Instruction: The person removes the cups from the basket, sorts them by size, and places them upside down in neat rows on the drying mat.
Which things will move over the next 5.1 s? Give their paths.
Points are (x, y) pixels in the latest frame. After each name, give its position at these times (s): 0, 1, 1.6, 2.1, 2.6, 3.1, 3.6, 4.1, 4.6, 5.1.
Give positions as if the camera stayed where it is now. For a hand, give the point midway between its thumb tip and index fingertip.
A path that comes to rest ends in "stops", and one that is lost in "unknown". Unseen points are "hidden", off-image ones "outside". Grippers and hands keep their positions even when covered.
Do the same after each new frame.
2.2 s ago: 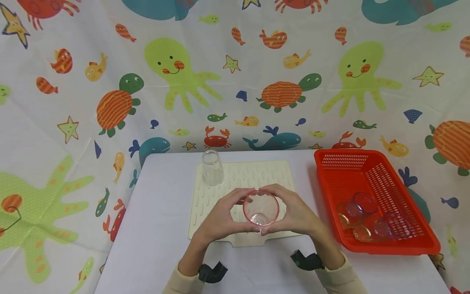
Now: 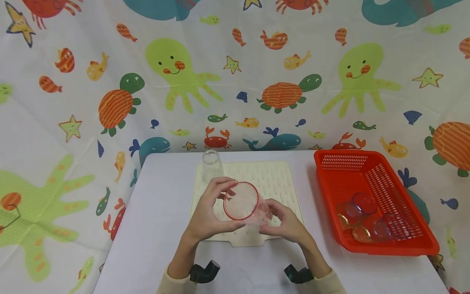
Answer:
tall pink plastic cup: (248, 206) (248, 214) (254, 209) (249, 188) (246, 176) (243, 170) stops
left hand: (238, 204) (226, 221) (224, 225) (196, 235) (189, 236) stops
right hand: (255, 218) (264, 201) (252, 190) (245, 173) (240, 164) (237, 156) stops

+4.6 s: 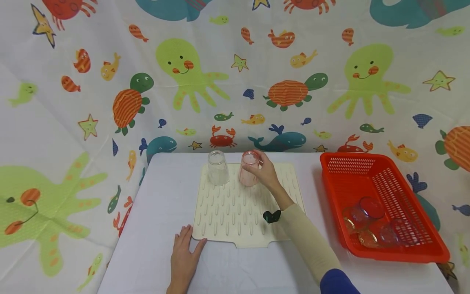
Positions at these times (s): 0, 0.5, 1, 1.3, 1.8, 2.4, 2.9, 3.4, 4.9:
right hand: (244, 158) (245, 158) (246, 153) (248, 150) (255, 150) (269, 159) (280, 170) (297, 177) (339, 203)

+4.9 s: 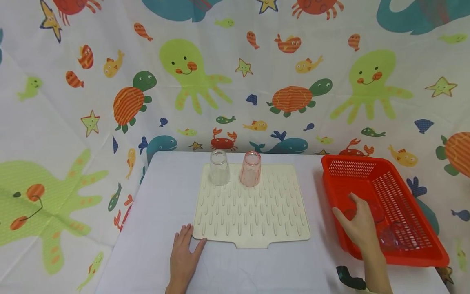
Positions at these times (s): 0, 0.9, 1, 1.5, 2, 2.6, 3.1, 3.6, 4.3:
short green plastic cup: (355, 222) (355, 222) (355, 222) (353, 217) (353, 217) (354, 218) (356, 215) (357, 206) (339, 203)
right hand: (340, 203) (349, 212) (350, 215) (350, 218) (351, 220) (354, 222) (356, 218) (361, 207) (338, 204)

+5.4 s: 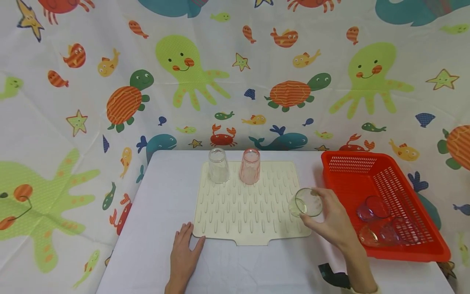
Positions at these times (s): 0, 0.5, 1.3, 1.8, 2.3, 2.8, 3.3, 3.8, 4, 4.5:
short green plastic cup: (305, 203) (299, 204) (283, 205) (268, 208) (260, 211) (258, 214) (256, 218) (255, 217) (254, 215) (250, 214)
left hand: (193, 232) (193, 232) (222, 214) (242, 212) (250, 215) (250, 217) (252, 220) (252, 219) (251, 216) (247, 213)
right hand: (304, 205) (297, 205) (279, 206) (264, 209) (255, 212) (254, 216) (256, 221) (251, 222) (246, 224) (242, 224)

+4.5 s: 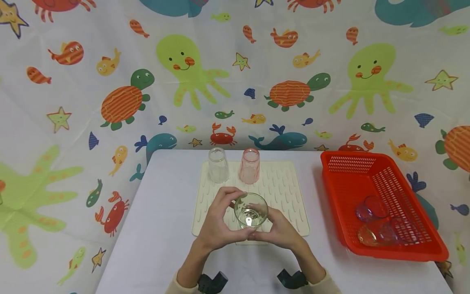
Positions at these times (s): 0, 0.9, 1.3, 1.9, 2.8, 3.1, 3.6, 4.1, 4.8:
short green plastic cup: (250, 212) (246, 217) (243, 216) (239, 203) (224, 190) (220, 188) stops
left hand: (247, 211) (233, 223) (230, 227) (195, 228) stops
right hand: (242, 222) (251, 215) (247, 210) (238, 198) (218, 184) (214, 182) stops

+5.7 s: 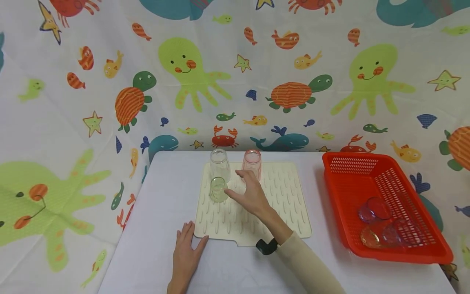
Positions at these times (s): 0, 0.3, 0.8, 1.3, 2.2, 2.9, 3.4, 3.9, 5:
right hand: (226, 181) (233, 182) (243, 183) (255, 184) (291, 186) (323, 190) (346, 193) (364, 191) (379, 204)

